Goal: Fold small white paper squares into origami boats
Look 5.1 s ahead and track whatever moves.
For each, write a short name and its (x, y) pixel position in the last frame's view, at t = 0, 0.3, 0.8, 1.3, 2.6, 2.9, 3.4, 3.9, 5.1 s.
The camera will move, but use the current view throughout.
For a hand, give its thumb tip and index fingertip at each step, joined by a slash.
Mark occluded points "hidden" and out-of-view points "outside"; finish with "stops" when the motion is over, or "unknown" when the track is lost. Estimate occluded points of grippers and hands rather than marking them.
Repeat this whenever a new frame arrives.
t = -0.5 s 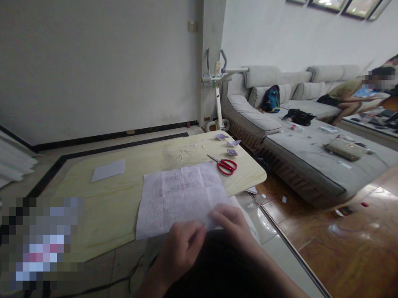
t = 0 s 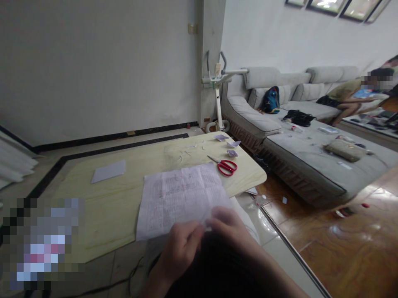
left hand: (203, 225)/(198, 248) (203, 224)/(199, 248) (204, 225)/(200, 247) (207, 228)/(205, 214) (203, 222)/(209, 213) (207, 228)/(209, 218) (207, 228)/(205, 222) (208, 242)/(204, 237) (202, 220)/(200, 214)
right hand: (205, 219)/(211, 226) (207, 218)/(214, 226) (208, 219)/(215, 228) (210, 212)/(214, 222) (206, 217)/(205, 219) (204, 222)/(206, 223) (206, 224)/(207, 221) (206, 235)/(208, 233) (208, 221)/(212, 222)

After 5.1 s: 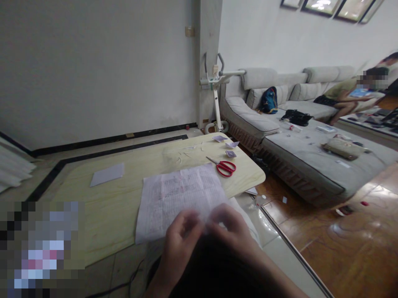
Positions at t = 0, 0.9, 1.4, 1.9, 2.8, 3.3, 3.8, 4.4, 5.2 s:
left hand: (201, 222)/(199, 216) (204, 225)/(206, 227) (197, 228)/(206, 220) (207, 226)/(203, 236) (199, 221)/(203, 221) (201, 224)/(203, 225) (204, 225)/(202, 215) (206, 229)/(207, 227) (201, 225)/(201, 215)
right hand: (207, 222)/(212, 224) (208, 220)/(208, 225) (210, 220)/(210, 220) (209, 220)/(208, 208) (208, 222)/(206, 213) (208, 223)/(204, 222) (208, 222)/(206, 225) (210, 221)/(211, 230) (206, 223)/(205, 224)

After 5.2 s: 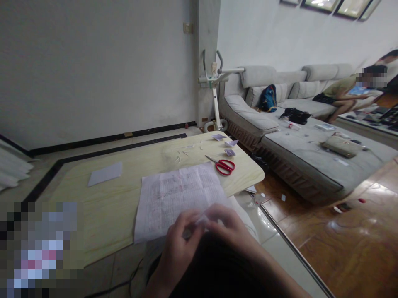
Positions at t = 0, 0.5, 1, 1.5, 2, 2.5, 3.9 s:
left hand: (201, 224)/(200, 214) (205, 221)/(207, 227) (206, 223)/(206, 229) (201, 221)/(198, 241) (197, 229)/(207, 222) (198, 223)/(204, 223) (193, 218)/(197, 217)
right hand: (206, 222)/(204, 222) (207, 217)/(210, 224) (207, 216)/(208, 223) (205, 217)/(207, 223) (208, 219)/(215, 229) (207, 222)/(206, 222) (211, 224)/(209, 217)

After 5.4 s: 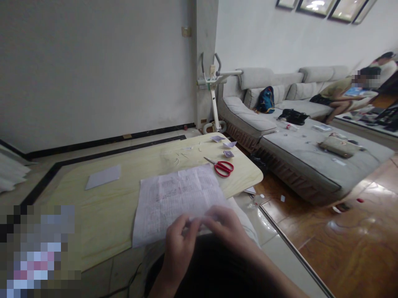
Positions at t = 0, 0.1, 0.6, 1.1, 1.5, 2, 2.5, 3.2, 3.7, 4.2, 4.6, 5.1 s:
small white folded paper: (198, 222) (197, 224) (203, 225) (201, 221) (201, 217) (196, 217) (199, 217) (198, 216) (201, 217) (205, 219) (208, 219) (203, 214)
left hand: (198, 217)/(200, 225) (197, 219)/(199, 228) (199, 224)/(201, 238) (192, 213)/(199, 236) (200, 217)/(203, 231) (195, 214)/(198, 228) (198, 217)/(201, 229) (197, 218)/(202, 211) (200, 220)/(205, 211) (203, 217)/(209, 213) (204, 217)/(207, 221) (198, 215)/(201, 216)
right hand: (202, 219)/(203, 226) (203, 222)/(204, 227) (205, 226)/(210, 235) (207, 217)/(213, 229) (209, 214)/(205, 212) (207, 220)/(201, 218) (206, 222)/(205, 223) (210, 221)/(203, 218) (206, 222)/(202, 219) (205, 222)/(206, 225) stops

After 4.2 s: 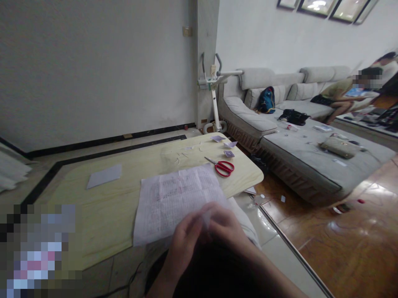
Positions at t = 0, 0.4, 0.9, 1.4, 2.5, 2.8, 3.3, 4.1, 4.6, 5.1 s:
small white folded paper: (206, 219) (209, 219) (204, 213) (204, 217) (189, 208) (189, 207) (189, 207) (188, 206) (191, 209) (193, 209)
white origami boat: (228, 154) (228, 154) (228, 154) (228, 154) (228, 154) (228, 152) (227, 154) (223, 164) (200, 193) (197, 199)
left hand: (204, 216)/(209, 212) (205, 217)/(207, 220) (199, 214)/(201, 215) (203, 214)/(209, 215) (187, 208)/(188, 210) (186, 209)/(186, 210) (187, 212)/(185, 210) (185, 209)/(187, 211) (195, 213)/(194, 213) (195, 213)/(196, 213)
right hand: (205, 221)/(207, 225) (207, 223)/(207, 223) (208, 221)/(206, 222) (210, 219)/(207, 225) (227, 154)/(228, 154) (229, 151)/(229, 152) (229, 152)/(230, 151) (227, 161)/(228, 165) (205, 200)/(208, 192) (201, 208)/(208, 197)

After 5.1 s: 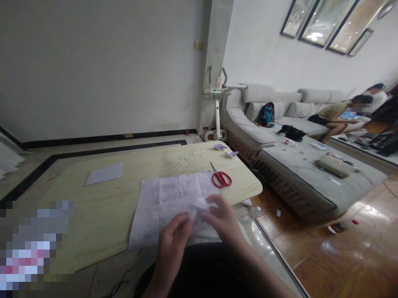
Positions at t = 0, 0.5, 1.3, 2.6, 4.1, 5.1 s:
small white folded paper: (192, 215) (192, 215) (192, 220) (194, 222) (194, 227) (197, 224)
white origami boat: (201, 204) (199, 207) (200, 213) (201, 218) (201, 222) (203, 224)
left hand: (194, 219)/(195, 220) (193, 219)/(195, 219) (191, 219)/(194, 219) (195, 221)/(194, 218) (198, 231)/(198, 213) (198, 225)/(198, 218)
right hand: (200, 215)/(207, 204) (204, 211)/(206, 204) (203, 216)/(201, 206) (204, 224)/(206, 213) (210, 224)/(205, 211) (210, 231)/(205, 223)

